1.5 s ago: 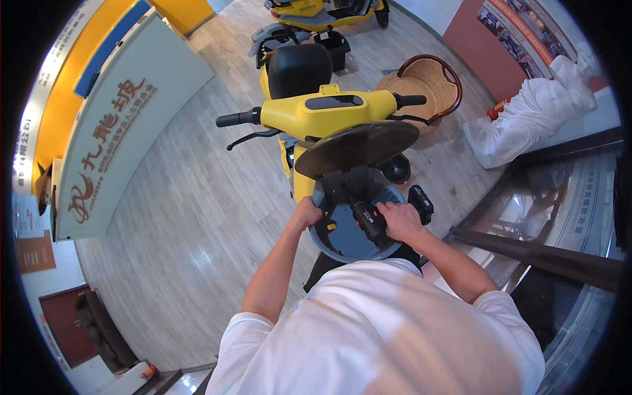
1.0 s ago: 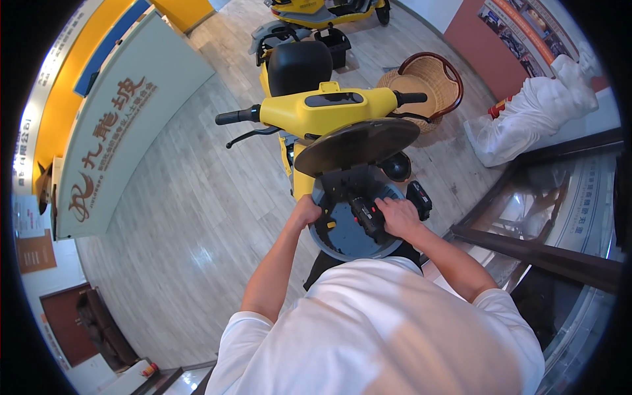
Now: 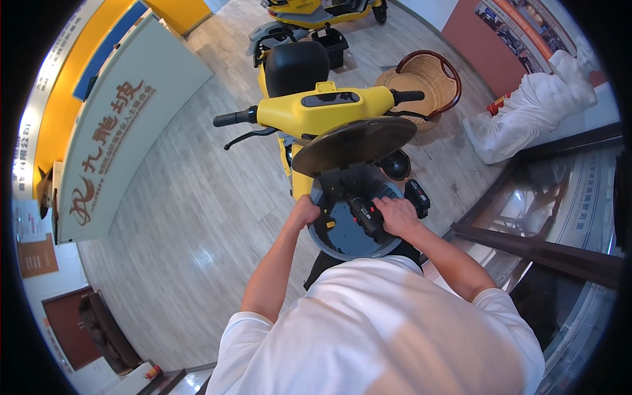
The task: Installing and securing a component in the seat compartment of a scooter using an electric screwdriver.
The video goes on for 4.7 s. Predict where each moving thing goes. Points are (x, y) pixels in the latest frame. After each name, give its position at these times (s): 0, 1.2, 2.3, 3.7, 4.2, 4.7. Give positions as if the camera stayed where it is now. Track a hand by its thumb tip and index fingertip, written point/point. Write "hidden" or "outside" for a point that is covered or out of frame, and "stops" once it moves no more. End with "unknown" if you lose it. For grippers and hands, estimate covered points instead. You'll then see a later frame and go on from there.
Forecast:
black cordless electric screwdriver: (369, 217) (378, 224) (395, 193) stops
left hand: (315, 210)/(313, 199) (315, 210)/(313, 198) (314, 214)/(315, 204) (346, 205)/(344, 205) (347, 205)/(342, 205) (344, 206)/(345, 200)
right hand: (387, 217)/(379, 201) (397, 220)/(386, 208) (399, 209)/(401, 199) stops

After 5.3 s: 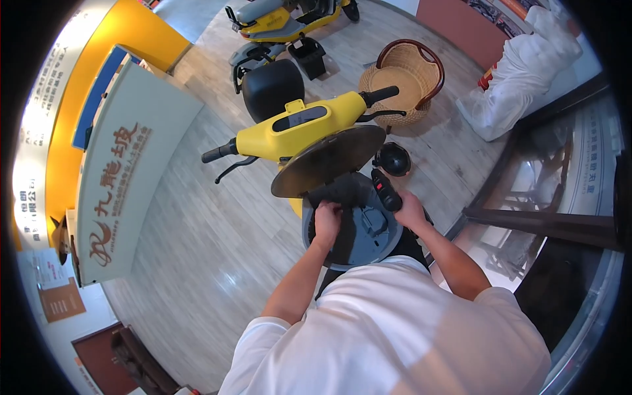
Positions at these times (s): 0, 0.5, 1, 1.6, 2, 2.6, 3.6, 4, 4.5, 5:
left hand: (338, 210)/(338, 206) (329, 201)/(331, 198) (328, 199)/(324, 197) (328, 198)/(325, 197) (330, 197)/(329, 194) (339, 215)/(338, 216) (324, 204)/(326, 202) stops

